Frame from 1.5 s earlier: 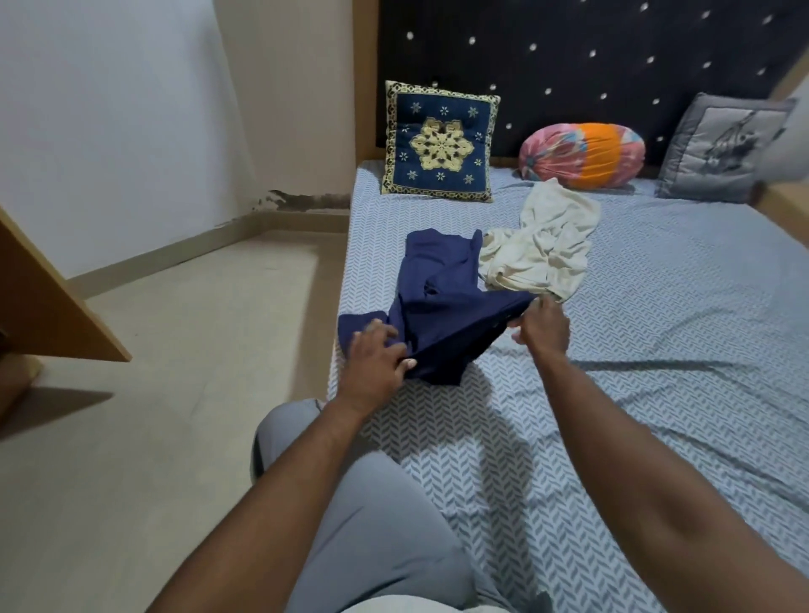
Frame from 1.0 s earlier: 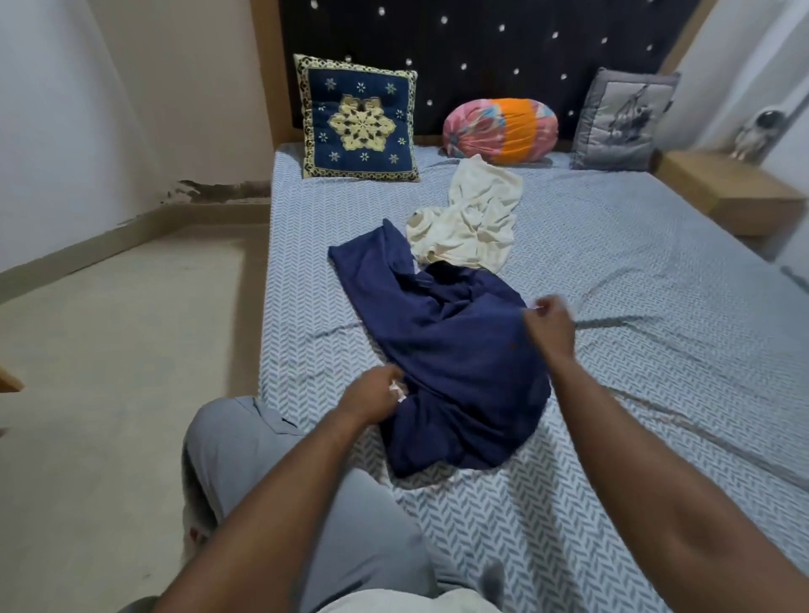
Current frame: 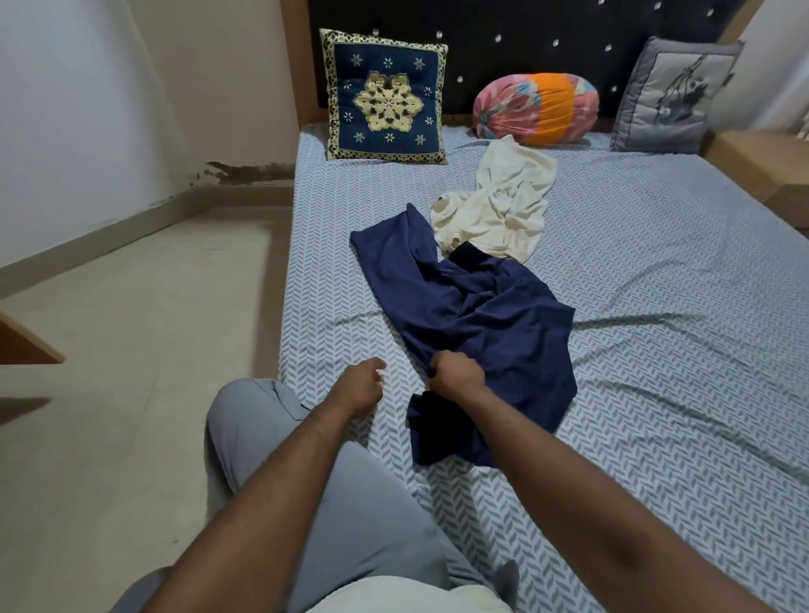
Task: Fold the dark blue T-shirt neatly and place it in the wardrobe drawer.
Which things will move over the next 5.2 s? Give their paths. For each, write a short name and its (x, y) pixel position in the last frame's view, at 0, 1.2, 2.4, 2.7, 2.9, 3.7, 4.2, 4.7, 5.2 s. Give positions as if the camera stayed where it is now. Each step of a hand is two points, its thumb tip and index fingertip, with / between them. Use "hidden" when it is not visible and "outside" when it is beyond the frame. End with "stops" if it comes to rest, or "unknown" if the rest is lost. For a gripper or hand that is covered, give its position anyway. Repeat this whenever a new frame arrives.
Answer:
dark blue T-shirt: (478, 329) (467, 324) (463, 287) (464, 317) (465, 309) stops
left hand: (375, 384)/(381, 365) (369, 395)/(345, 382) (357, 353)/(359, 338) (349, 381)/(357, 373) (345, 370)/(348, 363) (356, 356)/(358, 347) (367, 357)/(366, 354) (368, 359)/(365, 355) (370, 354)/(367, 343)
right hand: (437, 380)/(436, 373) (546, 371)/(564, 357) (606, 344)/(603, 340) (589, 385)/(594, 375) (580, 386)/(592, 366) (381, 348)/(374, 355) (376, 350)/(379, 346) (384, 340)/(381, 344) (379, 348)/(379, 344)

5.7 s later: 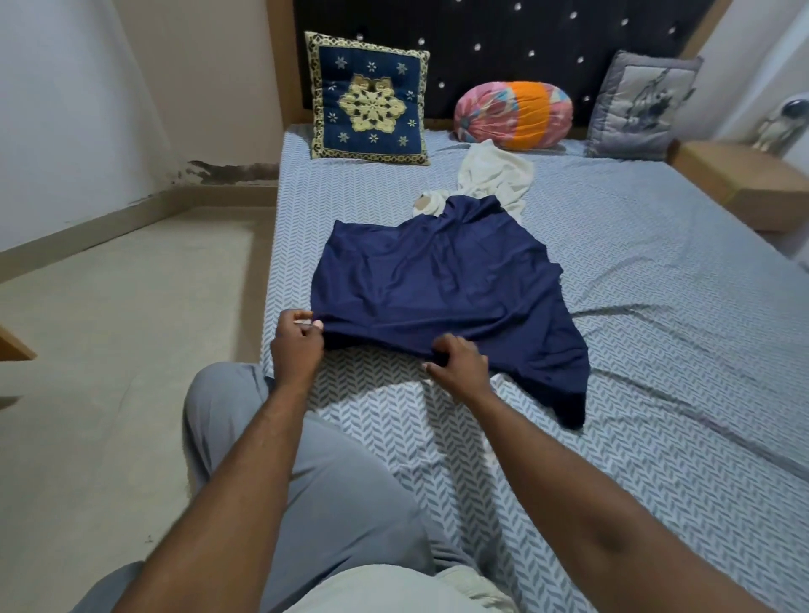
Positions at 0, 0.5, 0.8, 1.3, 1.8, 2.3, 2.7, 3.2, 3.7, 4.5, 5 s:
dark blue T-shirt: (449, 288) (448, 293) (444, 313) (451, 206) (482, 54) (439, 278) (437, 342) (437, 363) (442, 356) (445, 351) (441, 348)
left hand: (316, 325)/(311, 318) (324, 360)/(333, 352) (330, 376)/(324, 365) (351, 116)/(362, 128) (317, 43)/(321, 44) (326, 347)/(332, 344) (320, 426)/(321, 410) (343, 452)/(325, 450) (382, 442)/(369, 389) (382, 384)/(369, 349) (412, 347)/(391, 315)
right hand: (426, 368)/(437, 351) (539, 368)/(540, 369) (534, 412)/(545, 400) (530, 161)/(524, 168) (608, 86)/(618, 66) (549, 322)/(545, 312) (555, 414)/(552, 401) (569, 439)/(581, 439) (596, 435)/(610, 457) (595, 393)/(602, 413) (604, 356)/(612, 361)

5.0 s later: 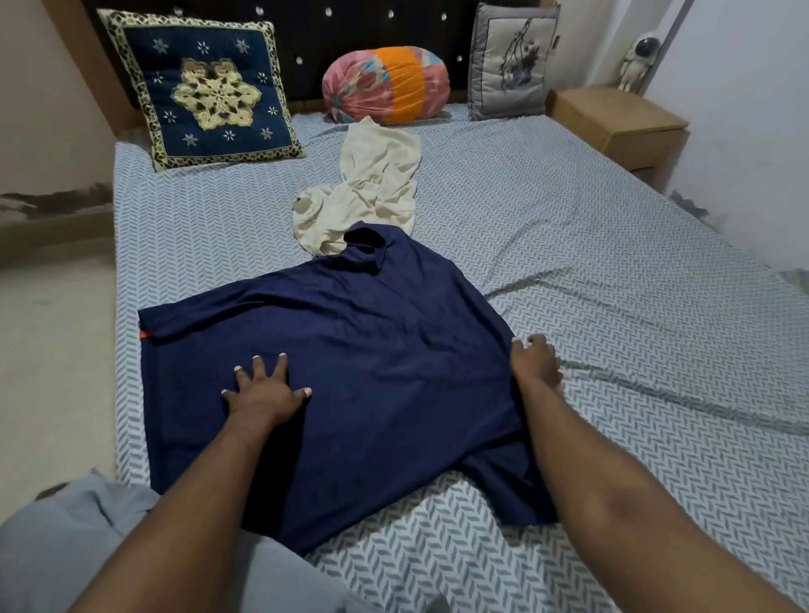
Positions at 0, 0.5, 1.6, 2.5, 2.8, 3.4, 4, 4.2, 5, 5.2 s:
dark blue T-shirt: (348, 377) (350, 378) (349, 361) (344, 355) (343, 352) (335, 349) (351, 361) (357, 372) (343, 394) (341, 399)
left hand: (311, 387)/(281, 353) (295, 346)/(266, 321) (182, 308)/(150, 320) (263, 302)/(223, 282) (268, 306)/(218, 275) (257, 307)/(207, 275) (272, 387)/(245, 358) (217, 426)/(178, 396) (257, 549)/(255, 457) (266, 578)/(255, 481)
right hand: (517, 342)/(526, 343) (462, 278)/(474, 272) (359, 255)/(359, 235) (377, 218)/(376, 223) (406, 195)/(405, 193) (377, 238)/(381, 246) (319, 343)/(328, 312) (329, 388)/(333, 360) (330, 485)/(337, 455) (381, 513)/(384, 475)

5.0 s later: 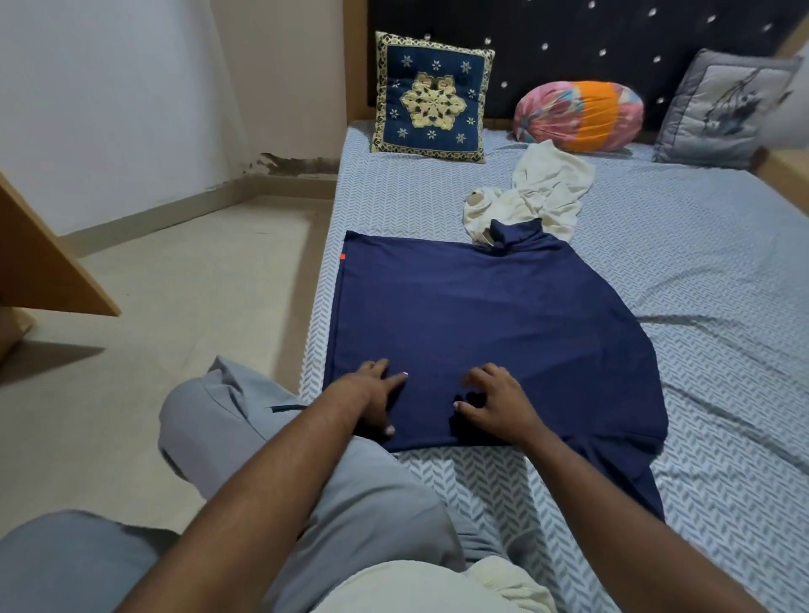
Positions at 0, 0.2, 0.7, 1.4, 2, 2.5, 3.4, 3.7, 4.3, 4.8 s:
dark blue T-shirt: (487, 339) (485, 340) (484, 337) (484, 308) (480, 298) (477, 306) (478, 303) (479, 304) (474, 301) (459, 308)
left hand: (390, 426)/(402, 364) (393, 447)/(397, 380) (365, 437)/(364, 412) (348, 320)/(352, 318) (430, 326)/(418, 302) (455, 344)/(432, 307) (439, 332)/(415, 305) (445, 335)/(419, 308) (418, 293)/(401, 274) (359, 235)/(363, 230)
right hand: (455, 404)/(464, 388) (490, 445)/(501, 416) (578, 446)/(574, 432) (555, 330)/(558, 339) (518, 351)/(544, 333) (603, 257)/(608, 249) (595, 336)/(619, 318) (644, 350)/(638, 344) (539, 289)/(544, 291) (503, 241)/(497, 242)

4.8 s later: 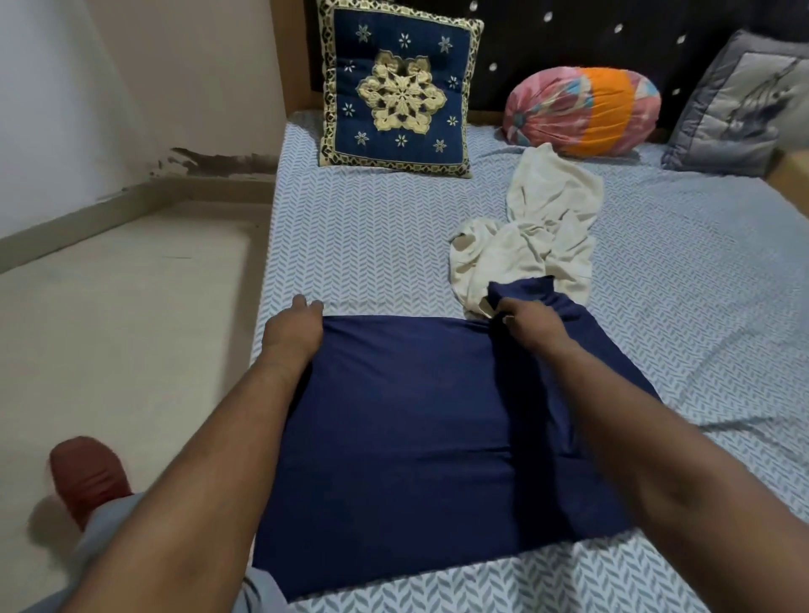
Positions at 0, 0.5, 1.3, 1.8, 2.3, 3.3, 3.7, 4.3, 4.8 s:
dark blue T-shirt: (455, 430) (481, 456) (486, 455) (485, 464) (464, 457) (471, 465) (469, 462) (485, 472) (502, 477)
left hand: (306, 326)/(312, 311) (279, 394)/(299, 385) (407, 445)/(372, 397) (398, 450)/(360, 400) (362, 431)/(333, 388) (384, 445)/(351, 404) (382, 469)/(351, 422) (306, 506)/(259, 477) (283, 536)/(252, 535)
right hand: (510, 319)/(501, 316) (553, 385)/(558, 377) (523, 391)/(533, 354) (682, 448)/(694, 463) (629, 381)/(636, 358) (676, 461)/(673, 461) (672, 475)/(662, 462) (539, 437)/(539, 399) (296, 457)/(307, 436)

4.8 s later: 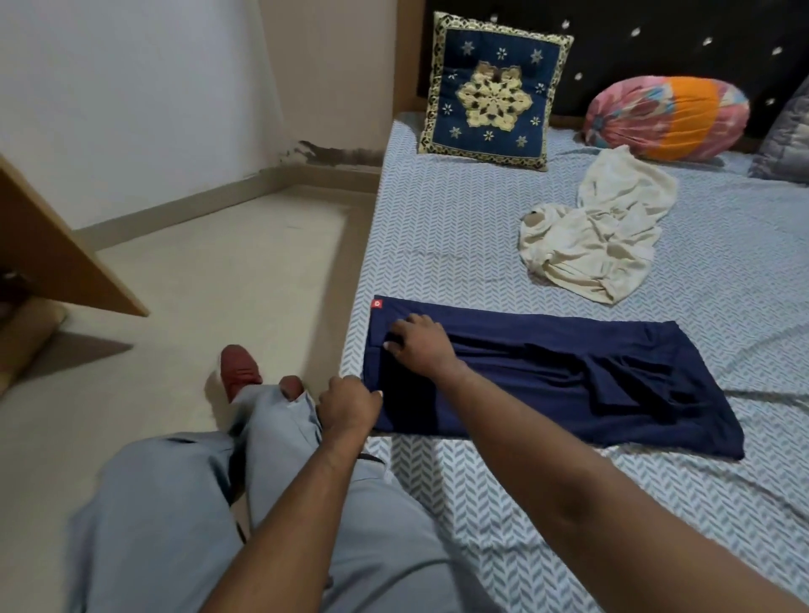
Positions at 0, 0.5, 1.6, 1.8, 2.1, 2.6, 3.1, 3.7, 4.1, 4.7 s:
dark blue T-shirt: (546, 379) (547, 378) (576, 381) (574, 378) (574, 379) (509, 381) (529, 383) (551, 389) (548, 387) (444, 368)
left hand: (377, 390)/(354, 390) (378, 387)/(356, 381) (432, 385)/(418, 386) (440, 398)/(405, 391) (428, 396)/(422, 400) (341, 364)/(343, 348) (479, 396)/(454, 360) (496, 400)/(487, 359) (481, 401)/(493, 366) (431, 371)/(417, 346)
right hand: (390, 342)/(398, 334) (365, 338)/(387, 329) (438, 335)/(439, 326) (418, 324)/(436, 326) (412, 334)/(425, 313) (358, 305)/(367, 289) (536, 370)/(548, 325) (617, 398)/(620, 359) (604, 419)/(633, 383) (546, 366)/(518, 354)

